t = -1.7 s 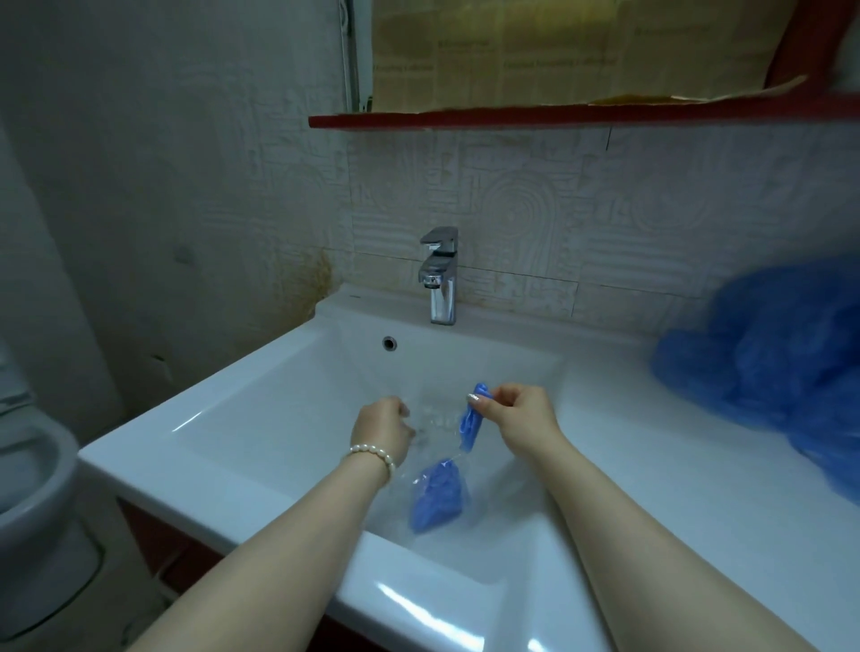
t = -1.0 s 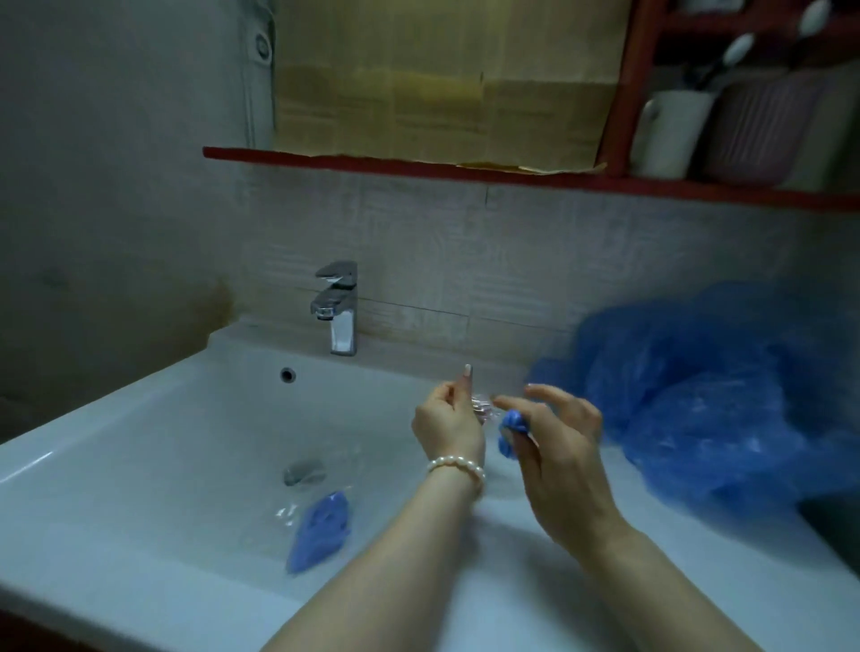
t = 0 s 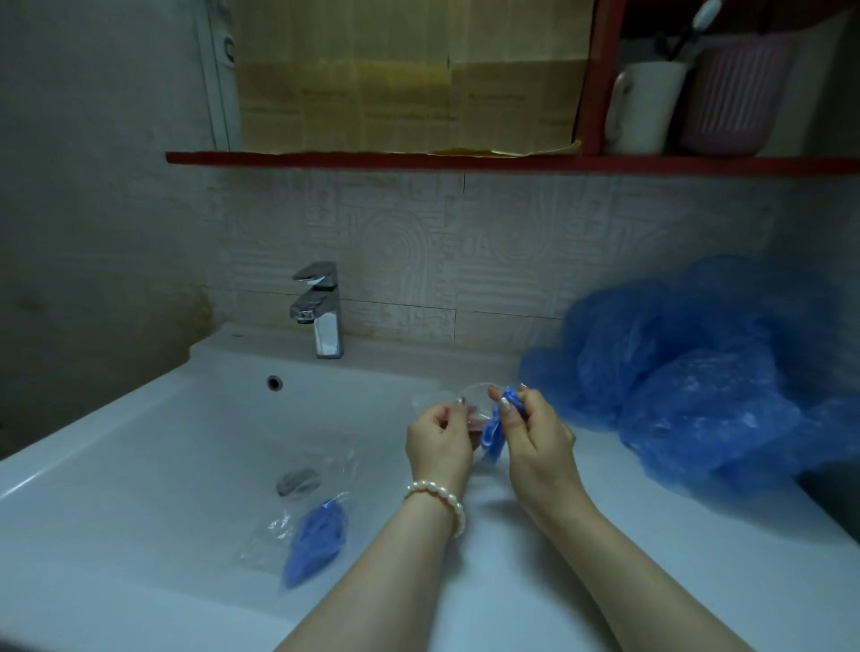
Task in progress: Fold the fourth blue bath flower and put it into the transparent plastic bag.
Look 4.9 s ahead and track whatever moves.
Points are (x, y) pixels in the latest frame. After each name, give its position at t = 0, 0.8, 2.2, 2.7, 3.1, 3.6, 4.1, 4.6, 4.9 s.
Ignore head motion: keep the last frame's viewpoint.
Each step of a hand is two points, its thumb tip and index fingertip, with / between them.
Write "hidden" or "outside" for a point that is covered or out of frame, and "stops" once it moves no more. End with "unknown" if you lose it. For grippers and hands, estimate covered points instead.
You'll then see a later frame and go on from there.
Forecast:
small rolled-up blue shower cap: (500, 422) (537, 416) (522, 418) (483, 404) (493, 420) (532, 416) (538, 413) (533, 425) (528, 423)
small transparent plastic bag: (468, 407) (530, 400) (509, 399) (493, 405) (498, 423) (536, 450) (538, 446) (542, 456) (536, 463)
left hand: (464, 400)/(476, 411) (527, 409)/(528, 379) (536, 413)/(525, 409) (513, 421)/(511, 412) (516, 455)/(499, 437) (517, 443)/(502, 441) (504, 425)/(511, 447) (529, 457)/(532, 441) (532, 443)/(518, 443)
right hand: (502, 396)/(490, 411) (533, 396)/(541, 415) (527, 407)/(527, 413) (511, 424)/(518, 415) (561, 398)/(580, 397) (530, 428)/(533, 422) (511, 449)/(508, 426) (525, 485)/(510, 455) (519, 484)/(509, 451)

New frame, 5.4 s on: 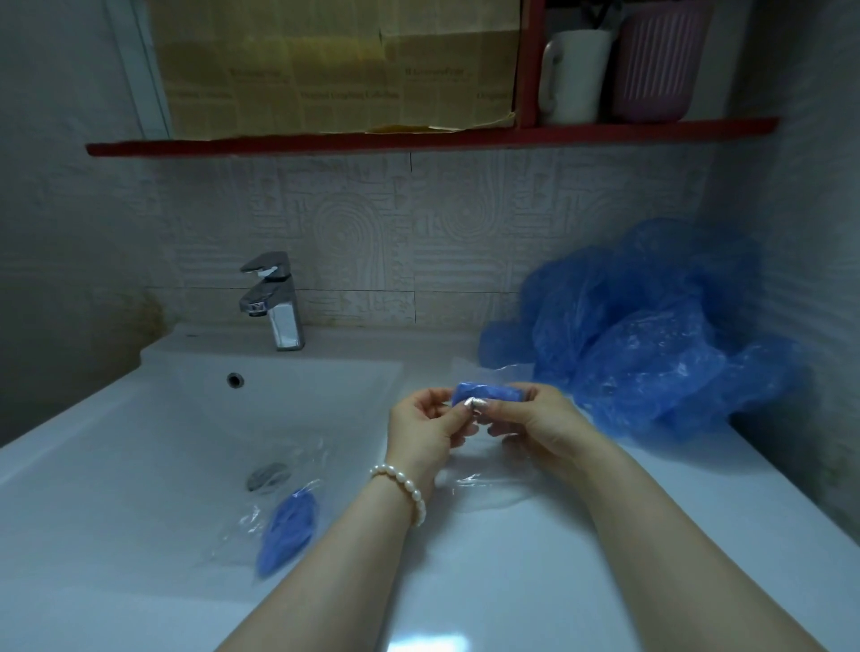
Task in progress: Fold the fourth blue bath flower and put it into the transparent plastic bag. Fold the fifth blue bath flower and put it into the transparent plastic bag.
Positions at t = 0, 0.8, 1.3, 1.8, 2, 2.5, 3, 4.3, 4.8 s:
small rolled-up blue shower cap: (488, 394) (436, 387) (468, 394) (458, 381) (459, 364) stops
small transparent plastic bag: (490, 430) (464, 435) (488, 411) (488, 406) (471, 380) stops
blue plastic shower cap: (648, 363) (648, 363) (648, 363) (641, 352) (606, 337) (476, 396) (482, 398) (495, 389) (499, 407)
left hand: (471, 404)/(462, 401) (444, 373)/(432, 386) (539, 458)/(508, 439) (477, 425)/(490, 397) (446, 416)/(458, 407) (461, 354)/(477, 372) (432, 386)/(438, 367) (472, 394)/(476, 365) (420, 410)/(438, 400)
right hand: (469, 407)/(474, 403) (488, 453)/(485, 422) (579, 372)/(582, 345) (604, 370)/(596, 360) (567, 366)/(551, 343) (506, 396)/(521, 414) (513, 403)/(530, 354) (509, 385)/(513, 350) (552, 383)/(555, 378)

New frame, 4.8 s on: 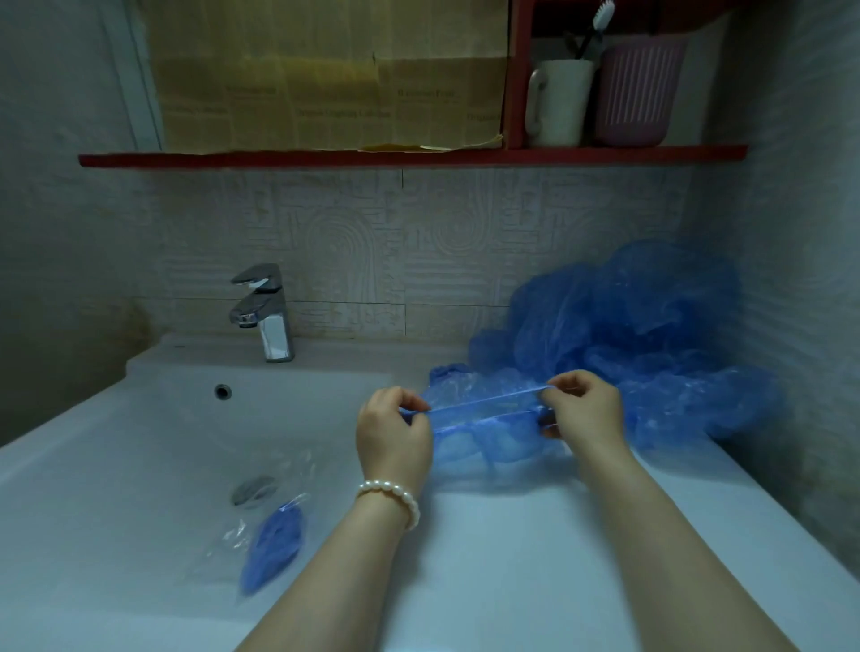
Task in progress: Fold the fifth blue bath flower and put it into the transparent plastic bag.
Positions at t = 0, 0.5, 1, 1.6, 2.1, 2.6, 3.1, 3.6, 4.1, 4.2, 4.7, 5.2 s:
blue plastic shower cap: (486, 419) (479, 388) (473, 413) (464, 279) (453, 437) (468, 477) (459, 472) (457, 476) (472, 504) (476, 503) (463, 504) (466, 502)
left hand: (409, 422)/(427, 412) (451, 419)/(446, 421) (383, 418)/(385, 408) (347, 339)/(346, 352) (433, 494)/(434, 493) (504, 403)/(496, 415) (534, 505)/(507, 436) (543, 497)/(500, 439) (470, 430)/(471, 419) (471, 440)/(464, 408) (457, 521)/(422, 429) (455, 521)/(426, 427)
right hand: (538, 395)/(542, 390) (496, 413)/(501, 408) (563, 411)/(563, 391) (576, 332)/(592, 366) (525, 447)/(544, 450) (520, 447)/(530, 453) (512, 437)/(514, 449) (467, 439)/(447, 411) (459, 449)/(436, 432) (456, 454)/(431, 425) (457, 475)/(438, 435) (421, 462)/(420, 425)

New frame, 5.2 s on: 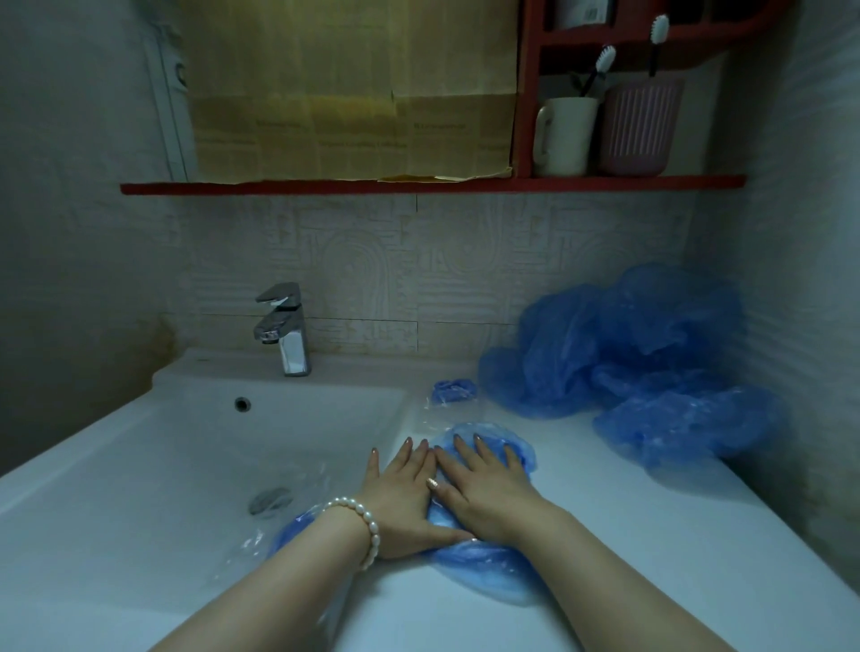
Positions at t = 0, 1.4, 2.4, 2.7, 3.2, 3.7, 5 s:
blue plastic shower cap: (477, 514) (462, 475) (437, 485) (446, 493) (470, 475) (467, 489) (471, 508)
left hand: (467, 533)/(438, 442) (434, 458)/(447, 484) (417, 430)/(396, 459) (461, 473)/(437, 465) (440, 477)/(446, 486) (444, 470)/(413, 499) (426, 500)/(453, 506)
right hand: (434, 475)/(433, 439) (491, 487)/(483, 473) (515, 447)/(504, 432) (514, 446)/(507, 437) (495, 468)/(478, 450) (490, 465)/(518, 489) (521, 486)/(497, 494)

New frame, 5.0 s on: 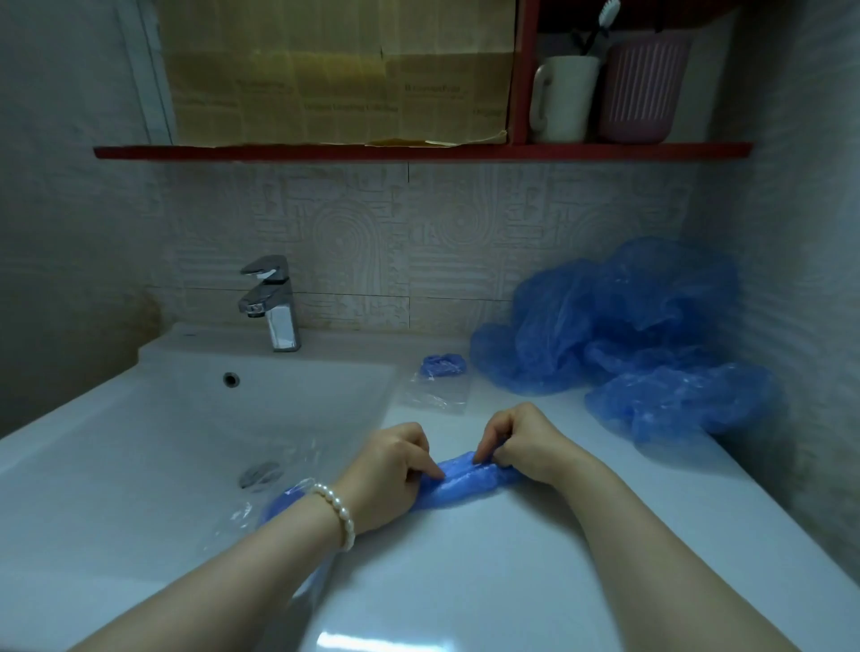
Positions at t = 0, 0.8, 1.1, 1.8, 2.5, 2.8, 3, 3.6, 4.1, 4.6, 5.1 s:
blue plastic shower cap: (458, 481) (458, 557) (460, 501) (441, 451) (439, 443) (442, 437) (449, 437) stops
left hand: (413, 473)/(440, 479) (482, 527)/(492, 499) (482, 516)/(461, 452) (444, 464)/(449, 431) (450, 508)/(429, 481) (444, 486)/(450, 480) (461, 494)/(450, 492) (455, 489)/(458, 475) (473, 500)/(450, 493) (463, 494)/(467, 480) (461, 481)/(458, 485)
right hand: (509, 460)/(484, 468) (482, 462)/(465, 480) (490, 420)/(473, 417) (452, 517)/(442, 497) (459, 496)/(451, 496) (457, 477)/(451, 484) (462, 478)/(454, 473) (463, 470)/(471, 485) (478, 506)/(460, 481) (466, 471)/(468, 478) (467, 495)/(466, 482)

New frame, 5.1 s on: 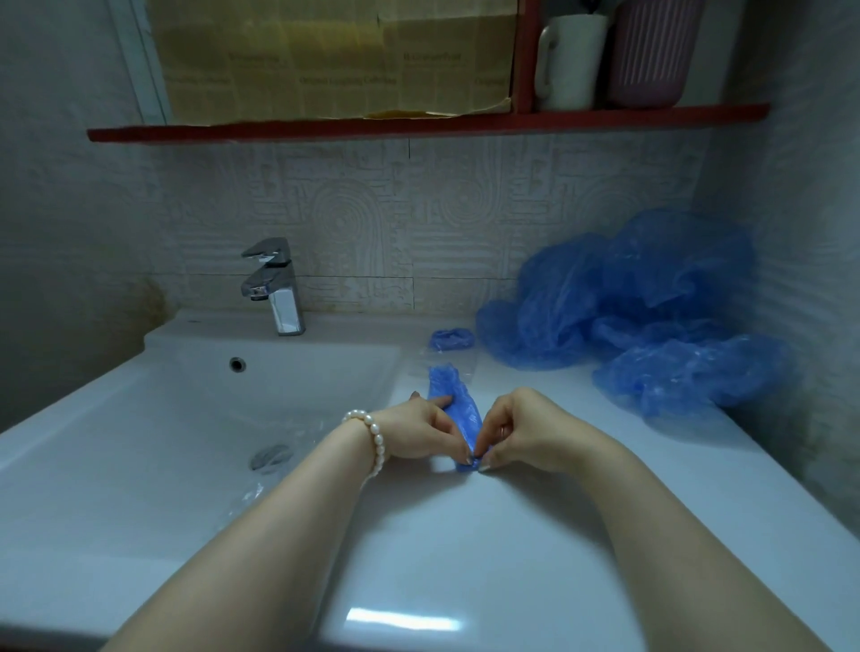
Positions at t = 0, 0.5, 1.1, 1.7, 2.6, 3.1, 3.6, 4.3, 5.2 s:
left hand: (469, 457)/(466, 461) (479, 462)/(469, 453) (463, 451)/(448, 459) (461, 456)/(453, 456) (470, 452)/(459, 459) (464, 450)/(455, 456) (463, 454)/(454, 460) (471, 445)/(459, 454) (471, 443)/(465, 431)
right hand: (476, 471)/(474, 458) (472, 450)/(484, 459) (469, 452)/(481, 458) (470, 461)/(470, 451) (466, 450)/(475, 453) (471, 452)/(478, 446) (465, 444)/(473, 436) (465, 456)/(475, 438) (473, 428)/(474, 437)

